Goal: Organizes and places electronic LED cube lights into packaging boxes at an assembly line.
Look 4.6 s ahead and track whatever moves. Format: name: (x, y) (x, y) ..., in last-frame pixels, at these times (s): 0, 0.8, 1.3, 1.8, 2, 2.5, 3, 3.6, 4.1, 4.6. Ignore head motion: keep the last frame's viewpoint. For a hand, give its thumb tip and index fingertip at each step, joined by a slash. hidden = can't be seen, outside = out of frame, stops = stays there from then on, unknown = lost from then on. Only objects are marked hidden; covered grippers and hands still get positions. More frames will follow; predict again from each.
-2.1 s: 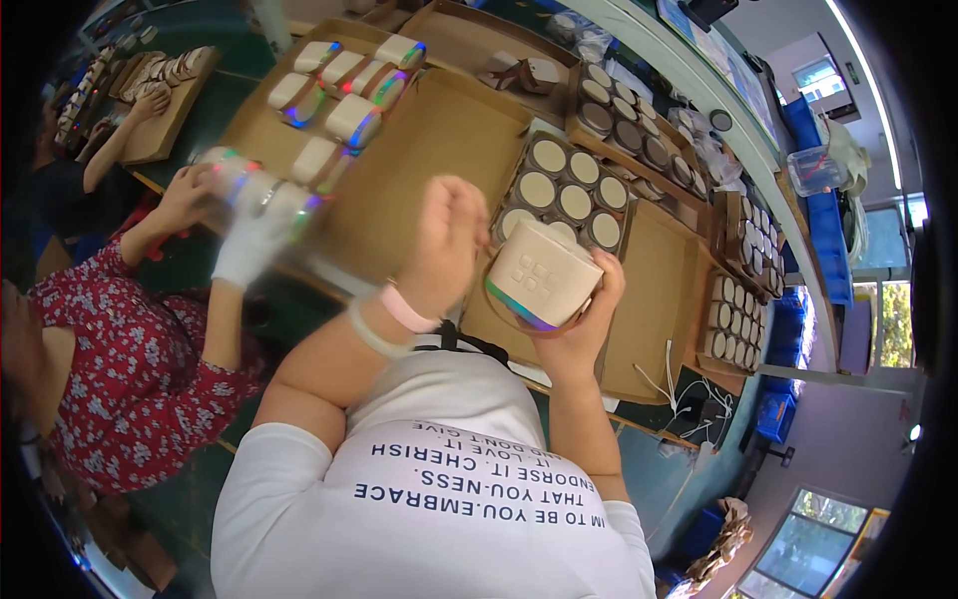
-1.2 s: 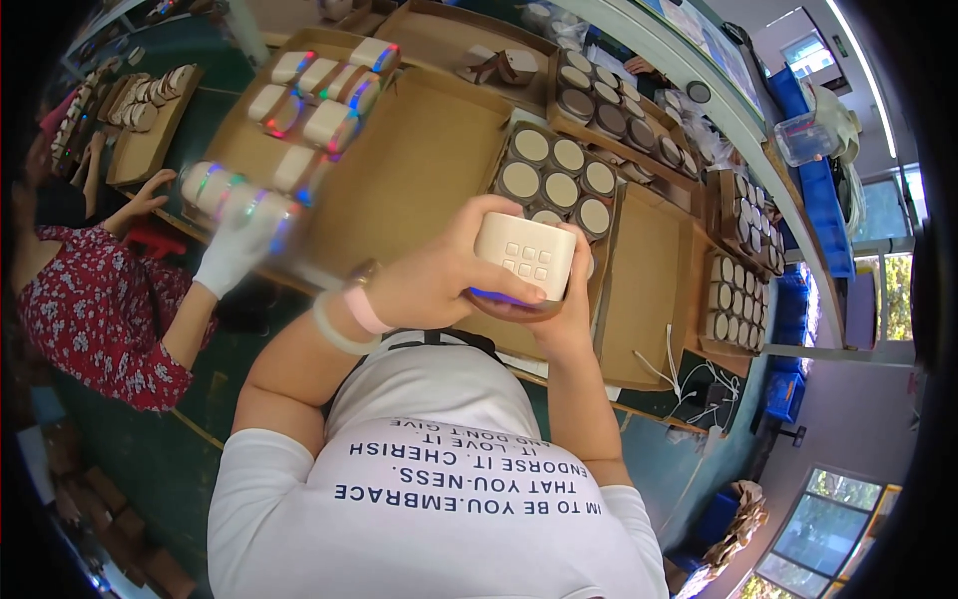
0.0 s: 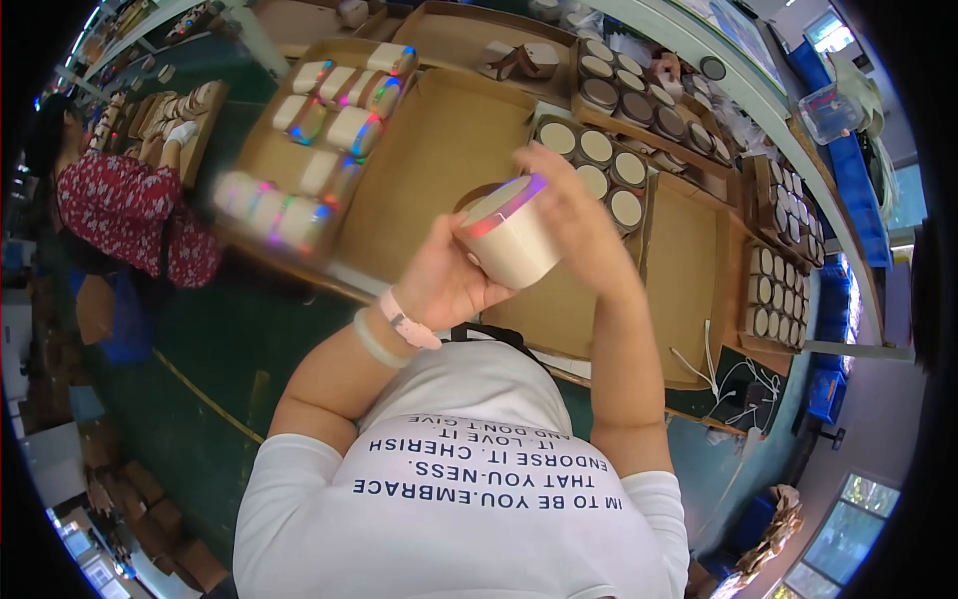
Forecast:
cream LED cube light with brown strap: (512, 232) (535, 248) (528, 254) (762, 247) (554, 271) (549, 250) (563, 254) (550, 251) (540, 249) (540, 249)
cream LED cube light with brown strap: (296, 117) (296, 117) (296, 117) (296, 117) (296, 117) (296, 117) (369, 106) (545, 226) (764, 392) (743, 276)
cream LED cube light with brown strap: (353, 130) (353, 130) (353, 130) (353, 130) (353, 130) (353, 130) (353, 130) (353, 130) (434, 129) (434, 133)
left hand: (467, 211)/(515, 209) (616, 298)/(575, 207) (545, 197)/(538, 184) (473, 291)/(458, 275) (470, 290)/(457, 266) (397, 174)/(383, 147) (363, 116)/(372, 103) (557, 274)/(568, 246) (442, 162)/(431, 118) (437, 151)/(428, 116)
right hand: (537, 200)/(522, 165) (612, 296)/(612, 212) (564, 276)/(595, 222) (767, 267)/(765, 273) (578, 281)/(580, 245) (557, 263)/(551, 237) (558, 270)/(542, 255) (574, 250)/(577, 214) (759, 373)/(776, 365) (731, 300)/(744, 284)

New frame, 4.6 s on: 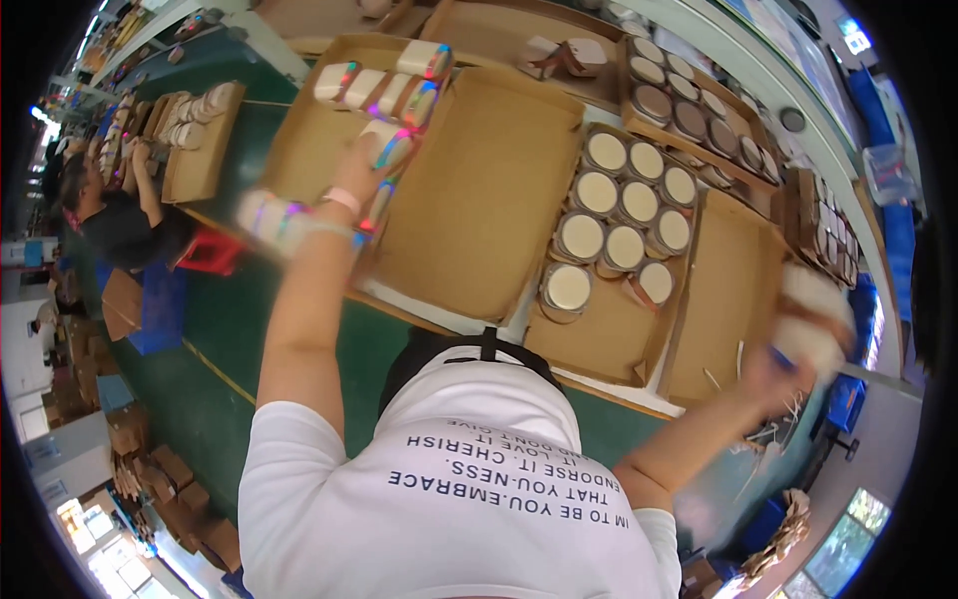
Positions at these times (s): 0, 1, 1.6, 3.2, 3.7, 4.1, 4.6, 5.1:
cream LED cube light with brown strap: (810, 322) (601, 296) (578, 307) stops
cream LED cube light with brown strap: (386, 145) (386, 145) (386, 145) (457, 198) (474, 192) stops
cream LED cube light with brown strap: (260, 213) (260, 213) (260, 213) (279, 215) (254, 185) (197, 162) (148, 173) hidden
cream LED cube light with brown strap: (281, 223) (281, 223) (281, 223) (318, 254) (306, 242) stops
cream LED cube light with brown strap: (305, 239) (305, 239) (305, 239) (367, 305) (357, 284) stops
cream LED cube light with brown strap: (339, 252) (339, 252) (339, 252) (419, 347) (411, 325) stops
cream LED cube light with brown strap: (360, 197) (360, 197) (360, 197) (424, 257) (438, 255) stops
cream LED cube light with brown strap: (337, 82) (337, 82) (337, 82) (405, 101) (394, 92) stops
cream LED cube light with brown strap: (367, 90) (367, 90) (367, 90) (443, 121) (442, 113) stops
cream LED cube light with brown strap: (407, 99) (407, 99) (407, 99) (497, 145) (502, 134) stops
cream LED cube light with brown strap: (424, 60) (424, 60) (424, 60) (503, 96) (514, 85) stops
shallow brown cardboard tray: (476, 195) (538, 234) (614, 133) (576, 35) stops
shallow brown cardboard tray: (347, 150) (347, 150) (347, 150) (379, 170) (366, 188) stops
left hand: (391, 167)/(376, 127) (470, 371)/(481, 361) (506, 246)/(524, 206) (283, 215)/(301, 213) (276, 234)/(249, 193) (240, 208)/(212, 188) (209, 258)/(161, 217) (218, 334)/(178, 281)
right hand: (793, 364)/(813, 336) (599, 314)/(593, 283) (690, 201)/(686, 177) (411, 257)/(409, 243) (461, 290)/(463, 283) (404, 249)/(419, 231) (199, 202)/(258, 146) unknown

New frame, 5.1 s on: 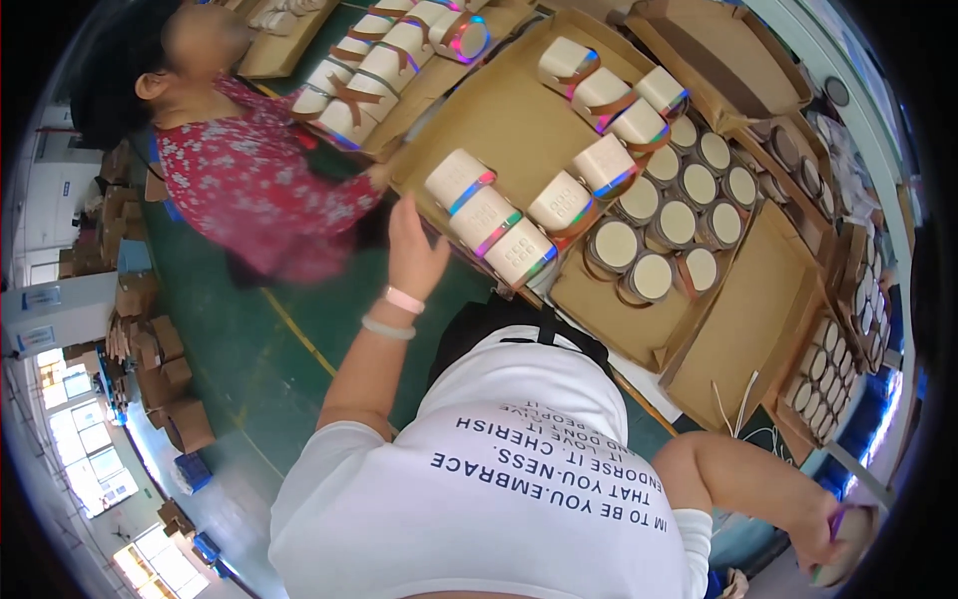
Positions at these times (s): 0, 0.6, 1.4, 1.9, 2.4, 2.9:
cream LED cube light with brown strap: (843, 542) (741, 313) (691, 282) (695, 280) stops
cream LED cube light with brown strap: (460, 183) (464, 166) (539, 212) (685, 278) (827, 537) (856, 490)
cream LED cube light with brown strap: (485, 219) (485, 219) (485, 219) (485, 219) (502, 199) (483, 172)
left hand: (445, 234)/(422, 186) (471, 203)/(483, 172) (519, 223)/(566, 209) (663, 323)/(697, 286) (483, 232)/(523, 199) (509, 212)/(516, 167)
right hand: (850, 518)/(856, 511) (740, 328)/(755, 311) (685, 302)/(701, 265) (698, 304)/(709, 254) (847, 509)/(835, 530) (850, 482)/(858, 491)

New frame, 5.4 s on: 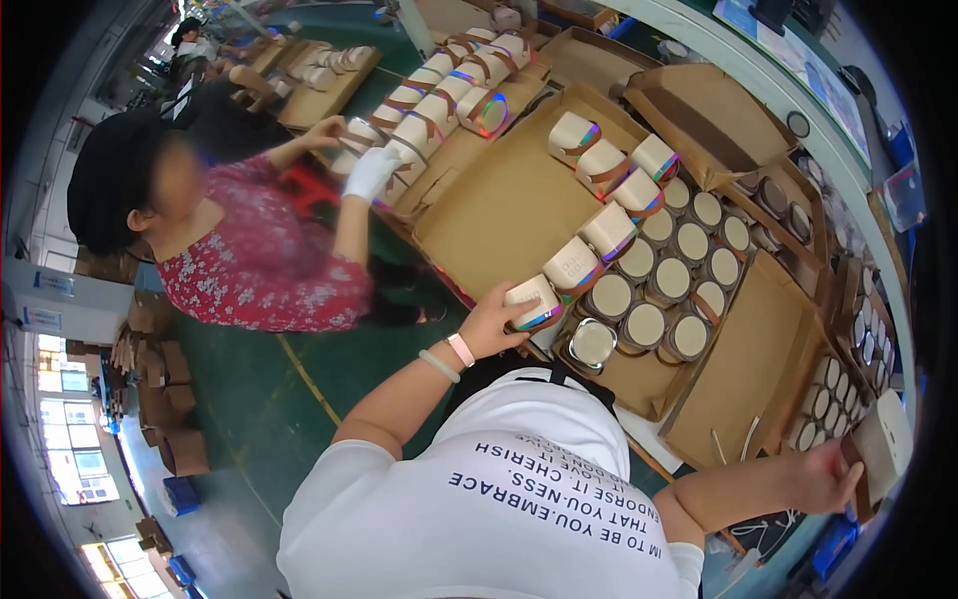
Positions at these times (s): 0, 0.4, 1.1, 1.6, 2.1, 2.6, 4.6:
cream LED cube light with brown strap: (879, 446) (674, 374) (622, 365) stops
cream LED cube light with brown strap: (533, 304) (517, 281) (543, 269) (639, 288) hidden (682, 372) (653, 378)
cream LED cube light with brown strap: (573, 267) (573, 267) (573, 267) (573, 267) (573, 264) (551, 253) (844, 374)
left hand: (523, 337)/(536, 299) (485, 267)/(508, 249) (506, 260)/(542, 255) (628, 337)/(632, 295) (550, 317)/(559, 264) (548, 254)/(544, 237) (453, 223)/(429, 197)
right hand: (851, 426)/(870, 442) (672, 382)/(697, 354) (616, 382)/(612, 344) (655, 324)/(655, 285) unknown

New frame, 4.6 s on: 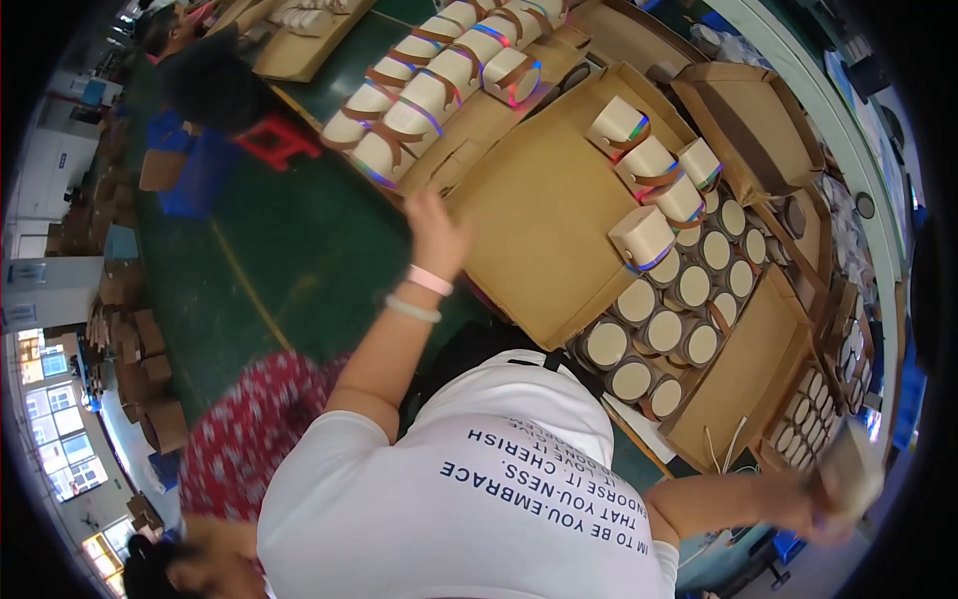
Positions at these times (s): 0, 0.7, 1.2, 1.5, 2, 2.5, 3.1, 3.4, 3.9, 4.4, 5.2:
cream LED cube light with brown strap: (642, 238) (642, 238) (642, 238) (642, 238) (642, 238) (642, 238) (653, 236) (647, 232) (558, 209) (476, 135) (471, 161)
cream LED cube light with brown strap: (846, 472) (758, 342) (638, 339) (534, 225) (470, 225) (482, 224) stops
cream LED cube light with brown strap: (618, 127) (618, 127) (633, 129) (596, 110) (537, 101) (589, 240) (610, 376) (598, 380) outside outside (538, 285)
left hand: (465, 217)/(437, 184) (559, 263)/(555, 210) (632, 154)/(632, 106) (576, 85)/(592, 96) (501, 89)/(545, 101) (562, 281)/(602, 229) (625, 264)/(663, 242) (621, 260)/(652, 240) (532, 170)/(578, 177) (462, 125)/(502, 129) (431, 141)/(479, 129)
right hand: (838, 504)/(866, 470) (743, 350)/(792, 341) (619, 350)/(677, 338) (524, 248)/(579, 217) (467, 249)/(481, 194) (586, 257)/(631, 242) (606, 393)/(633, 363) (583, 384)/(629, 366) outside outside (532, 312)/(559, 257)

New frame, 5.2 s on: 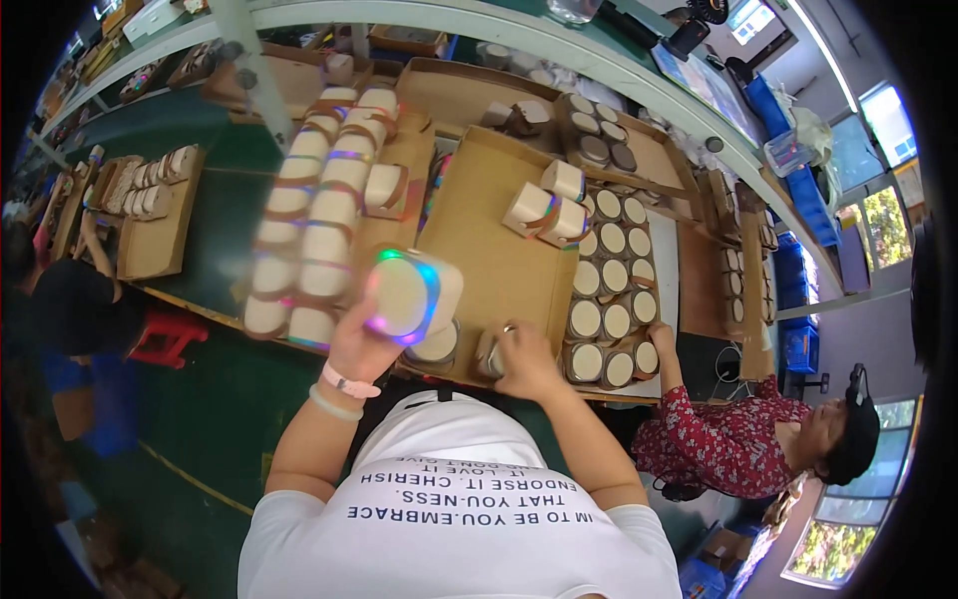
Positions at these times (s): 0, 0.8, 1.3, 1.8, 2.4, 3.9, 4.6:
cream LED cube light with brown strap: (413, 295) (531, 311) (797, 488) (526, 354) (521, 354) (527, 356) (539, 329)
cream LED cube light with brown strap: (501, 353) (494, 352) (490, 352) stops
cream LED cube light with brown strap: (531, 208) (531, 208) (531, 208) (531, 208) (530, 203) (763, 474) (627, 358)
left hand: (372, 296)/(396, 263) (518, 368)/(543, 335) (469, 381)/(496, 336) (459, 378)/(491, 334) (536, 233)/(526, 191) (503, 376)/(536, 346) (526, 351)/(548, 304)
right hand: (504, 375)/(499, 323) (550, 336)/(544, 288) (792, 495)/(823, 475) (520, 378)/(528, 328) (506, 379)/(510, 332) (742, 505)/(772, 498) (634, 376)/(628, 344)

